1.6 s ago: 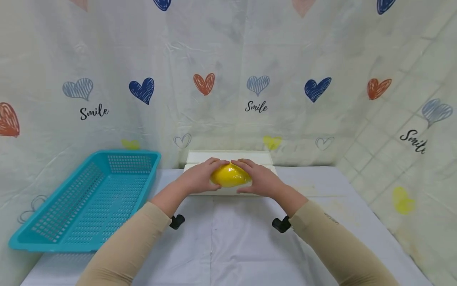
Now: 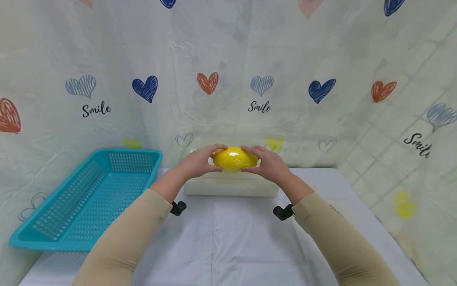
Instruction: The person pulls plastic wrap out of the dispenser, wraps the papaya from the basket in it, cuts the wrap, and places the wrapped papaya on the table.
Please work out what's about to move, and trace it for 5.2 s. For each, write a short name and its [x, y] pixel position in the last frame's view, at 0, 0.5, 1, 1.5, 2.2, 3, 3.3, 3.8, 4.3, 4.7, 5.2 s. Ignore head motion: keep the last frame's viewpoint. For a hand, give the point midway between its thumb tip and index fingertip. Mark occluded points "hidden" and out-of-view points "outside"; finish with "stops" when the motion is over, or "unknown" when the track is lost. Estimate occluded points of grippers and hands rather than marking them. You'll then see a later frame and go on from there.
yellow papaya: [234, 159] [235, 151] [236, 145] [236, 157] [235, 182] [234, 179] [234, 178] [235, 173] [236, 166] [236, 160] [237, 152]
clear plastic wrap sheet: [234, 160] [235, 152] [236, 146] [236, 158] [235, 180] [234, 178] [234, 178] [235, 172] [236, 166] [236, 160] [237, 153]
left hand: [231, 159] [232, 151] [232, 144] [232, 156] [236, 184] [229, 177] [229, 179] [230, 173] [231, 167] [231, 159] [231, 151]
right hand: [247, 160] [248, 152] [249, 145] [248, 156] [249, 179] [248, 181] [247, 180] [249, 174] [251, 168] [250, 161] [252, 152]

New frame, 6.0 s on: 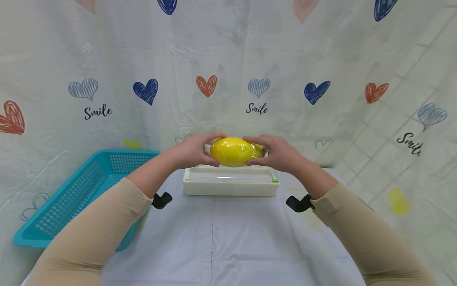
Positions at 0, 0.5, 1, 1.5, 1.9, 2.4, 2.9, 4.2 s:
yellow papaya: [235, 152] [235, 170] [232, 200] [230, 208] [230, 207] [231, 207] [232, 210] [237, 211]
clear plastic wrap sheet: [235, 153] [235, 171] [232, 198] [231, 205] [230, 203] [231, 204] [232, 207] [253, 205]
left hand: [230, 152] [229, 171] [228, 199] [227, 208] [226, 206] [225, 206] [225, 208] [271, 178]
right hand: [250, 152] [250, 172] [247, 199] [244, 210] [243, 209] [246, 209] [250, 211] [275, 180]

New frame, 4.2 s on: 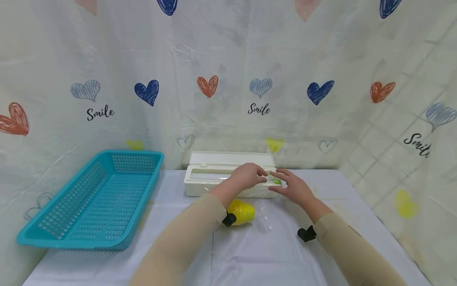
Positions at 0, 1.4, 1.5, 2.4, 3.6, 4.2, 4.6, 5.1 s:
clear plastic wrap sheet: [247, 210] [247, 210] [247, 210] [247, 210] [247, 210] [247, 210] [247, 210] [230, 204]
green cutter slider: [278, 182] [277, 182] [275, 181] [259, 181] [231, 181] [188, 180] hidden hidden
left hand: [273, 179] [280, 184] [279, 183] [263, 184] [237, 184] [197, 183] [206, 183] [205, 184]

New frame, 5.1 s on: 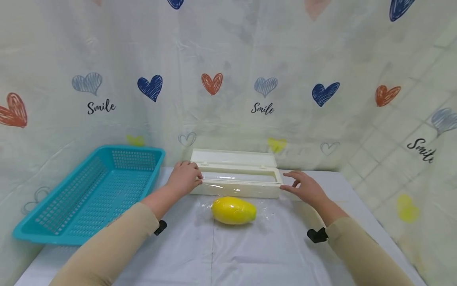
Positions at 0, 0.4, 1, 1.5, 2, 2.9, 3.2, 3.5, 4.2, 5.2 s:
yellow papaya: [233, 211] [233, 211] [233, 211] [233, 211] [233, 211] [233, 211] [233, 211] [233, 211] [235, 217] [231, 222]
clear plastic wrap sheet: [235, 205] [236, 205] [236, 206] [236, 210] [235, 214] [235, 212] [235, 212] [235, 212] [238, 220] [232, 229]
left hand: [207, 182] [208, 182] [208, 187] [205, 199] [203, 212] [205, 210] [212, 206] [225, 207] [233, 209] [233, 214]
right hand: [288, 182] [277, 189] [279, 194] [283, 207] [283, 220] [279, 216] [276, 207] [255, 198] [245, 207] [243, 216]

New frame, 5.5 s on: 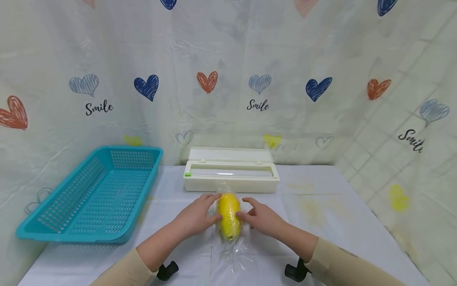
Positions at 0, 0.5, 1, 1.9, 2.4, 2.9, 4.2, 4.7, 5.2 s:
left hand: [228, 209] [224, 247] [233, 250] [231, 239] [231, 238] [231, 235] [235, 231] [233, 226] [235, 225]
right hand: [245, 209] [256, 236] [255, 253] [246, 230] [244, 231] [245, 235] [242, 222] [242, 217] [244, 202]

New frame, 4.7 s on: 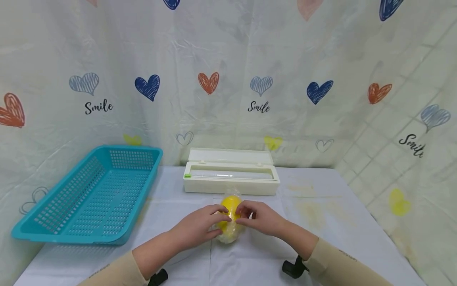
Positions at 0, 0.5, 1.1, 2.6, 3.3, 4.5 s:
yellow papaya: [231, 218] [231, 219] [232, 217] [235, 215] [237, 215] [241, 212]
clear plastic wrap sheet: [231, 218] [231, 220] [231, 219] [238, 217] [238, 222] [243, 221]
left hand: [233, 229] [235, 228] [229, 220] [227, 214] [240, 204] [243, 243]
right hand: [242, 219] [244, 204] [248, 208] [243, 207] [250, 213] [259, 234]

